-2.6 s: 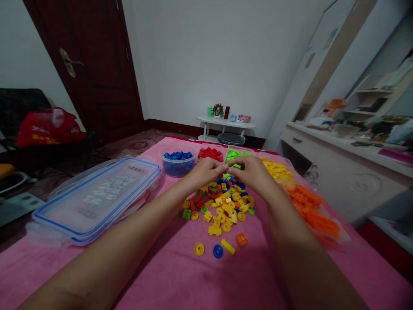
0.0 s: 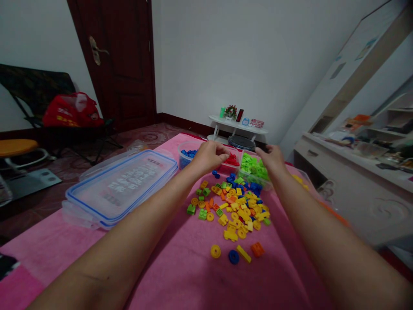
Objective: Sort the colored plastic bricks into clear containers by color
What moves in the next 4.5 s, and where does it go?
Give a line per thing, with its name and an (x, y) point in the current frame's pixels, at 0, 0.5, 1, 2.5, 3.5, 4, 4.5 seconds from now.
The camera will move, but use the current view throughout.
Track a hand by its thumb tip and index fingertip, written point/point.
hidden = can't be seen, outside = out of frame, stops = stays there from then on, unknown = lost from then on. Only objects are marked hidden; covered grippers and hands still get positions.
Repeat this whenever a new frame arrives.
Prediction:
green square brick: (191, 209) (191, 209) (191, 209) (191, 209) (215, 179) hidden hidden
bunch of green bricks: hidden hidden hidden (219, 169) (216, 157) (239, 189) (263, 157)
left hand: (228, 156)/(230, 156) (205, 181)/(208, 181) (206, 196)/(208, 191) (226, 161)/(227, 163) (220, 143)/(224, 149) (254, 160)/(253, 177) (230, 148)/(234, 160)

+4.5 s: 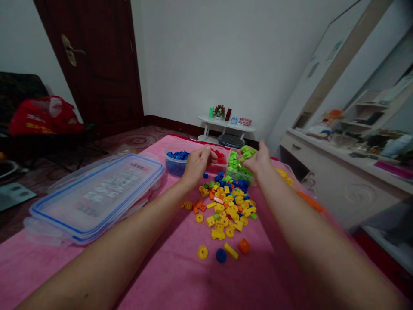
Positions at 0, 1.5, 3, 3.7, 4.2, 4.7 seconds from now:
bunch of green bricks: hidden hidden hidden (231, 178) (250, 183) (245, 185)
left hand: (212, 147)/(218, 159) (217, 171)/(218, 178) (207, 189)/(206, 188) (228, 170)/(233, 165) (227, 179)/(227, 178) (238, 176)/(242, 168)
right hand: (256, 138)/(244, 148) (226, 181)/(223, 173) (222, 193)/(208, 190) (234, 169)/(229, 169) (244, 168)/(245, 169) (242, 167)/(237, 170)

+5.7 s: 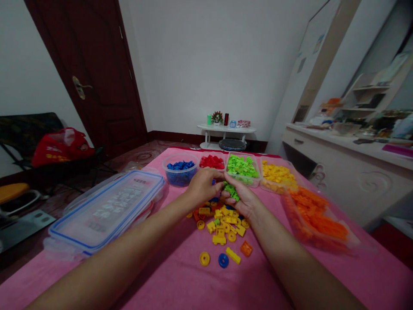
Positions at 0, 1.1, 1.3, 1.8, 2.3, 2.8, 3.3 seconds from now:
bunch of blue bricks: hidden (230, 195) (230, 189) (228, 173) hidden hidden hidden
left hand: (223, 185)/(229, 183) (216, 204)/(218, 199) (215, 195)/(216, 195) (208, 173)/(214, 179) unknown
right hand: (223, 173)/(222, 177) (232, 197)/(228, 193) (230, 192)/(229, 188) (223, 178)/(224, 175) (225, 167)/(224, 167) (228, 183)/(225, 183) (210, 203)/(202, 200)

